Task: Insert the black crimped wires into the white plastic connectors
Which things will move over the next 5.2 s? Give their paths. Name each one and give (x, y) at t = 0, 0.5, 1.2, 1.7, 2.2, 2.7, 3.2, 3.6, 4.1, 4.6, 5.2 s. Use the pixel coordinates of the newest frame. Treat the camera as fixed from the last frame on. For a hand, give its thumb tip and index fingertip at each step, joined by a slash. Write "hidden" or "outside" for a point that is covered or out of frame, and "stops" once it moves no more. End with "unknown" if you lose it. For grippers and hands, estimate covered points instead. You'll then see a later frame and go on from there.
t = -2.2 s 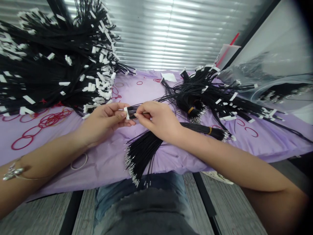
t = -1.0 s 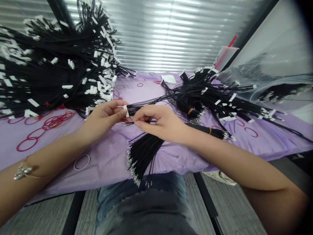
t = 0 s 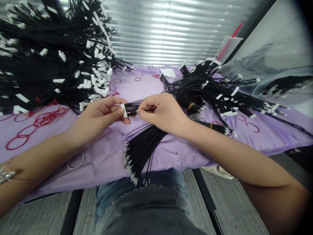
right hand: (141, 113)/(140, 118) (141, 116)/(140, 119) (140, 114)/(141, 119) (133, 112)/(137, 114) (137, 110)/(137, 113) (135, 110)/(138, 114) (136, 110)/(138, 115) (136, 109)/(139, 115) (136, 108)/(140, 115) (136, 107)/(140, 115) (138, 104)/(143, 111)

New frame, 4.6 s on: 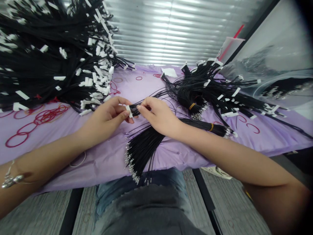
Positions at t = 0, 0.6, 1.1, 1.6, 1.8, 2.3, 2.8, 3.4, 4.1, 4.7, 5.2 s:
black wire harness with white connectors: (134, 109) (135, 108) (134, 108) (134, 108) (133, 108) (134, 107) (137, 96) (134, 97) (139, 107) (131, 106) (134, 107)
single black crimped wire: hidden hidden hidden hidden hidden hidden hidden hidden (133, 136) (126, 116) (140, 101)
left hand: (132, 112)/(133, 106) (132, 110)/(132, 106) (133, 111)/(133, 107) (132, 110)/(132, 107) (132, 110)/(132, 107) (132, 112)/(132, 106) (129, 112)/(134, 102) (126, 99)/(128, 96) (122, 106)/(125, 107) (129, 106)/(128, 104) (131, 108)/(132, 106)
right hand: (138, 106)/(142, 114) (140, 103)/(145, 110) (138, 105)/(143, 112) (137, 105)/(142, 111) (136, 107)/(141, 113) (135, 112)/(136, 116) (142, 101)/(139, 103) (140, 110)/(137, 109) (138, 133)/(141, 134) (132, 114)/(133, 117) (142, 110)/(143, 115)

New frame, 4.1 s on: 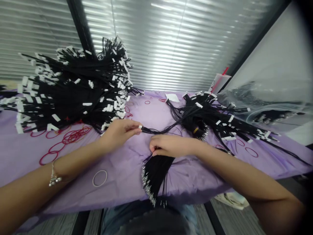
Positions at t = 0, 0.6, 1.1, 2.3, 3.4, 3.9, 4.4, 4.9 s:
black wire harness with white connectors: (154, 131) (150, 131) (152, 132) (151, 138) (150, 139) (152, 135) (154, 133) (149, 134)
single black crimped wire: (149, 157) (148, 141) (157, 127) (153, 135) hidden hidden hidden hidden
single black crimped wire: hidden hidden hidden hidden hidden hidden (147, 156) (148, 140)
left hand: (141, 131)/(142, 130) (149, 132)/(146, 130) (151, 134)/(150, 131) (147, 138)/(148, 136) (149, 140)/(149, 138) (149, 134)/(148, 133) stops
right hand: (154, 154)/(155, 155) (153, 140)/(152, 141) (158, 135)/(158, 139) (154, 136)/(154, 139) (151, 139)/(151, 142) (155, 137)/(154, 135) (154, 154)/(153, 157) (156, 142)/(156, 144)

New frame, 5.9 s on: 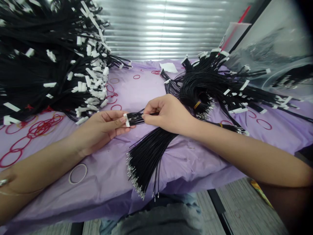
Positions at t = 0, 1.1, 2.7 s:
right hand: (144, 118)/(144, 121) (140, 120)/(139, 121) (136, 121)/(138, 121)

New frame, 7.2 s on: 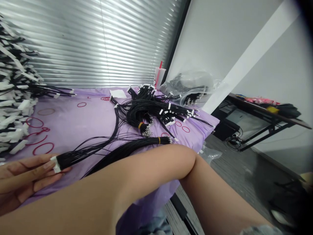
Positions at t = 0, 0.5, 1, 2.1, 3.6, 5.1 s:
black wire harness with white connectors: hidden hidden (71, 157) (74, 153) (69, 163) (65, 163)

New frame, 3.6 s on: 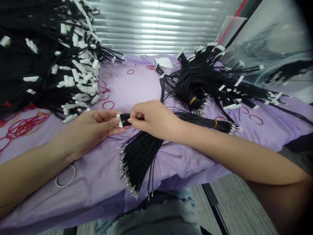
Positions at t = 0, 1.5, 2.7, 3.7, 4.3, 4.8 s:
black wire harness with white connectors: (126, 119) (125, 118) (125, 116) (122, 111) (144, 109) (169, 46)
left hand: (123, 120)/(125, 117) (122, 118)/(126, 115) (121, 119)/(125, 116) (123, 112)/(126, 112) (99, 102)/(109, 96) (142, 167)/(154, 137)
right hand: (132, 120)/(133, 124) (127, 124)/(123, 119) (133, 120)/(132, 120) (122, 118)/(124, 117) (168, 92)/(162, 91) outside

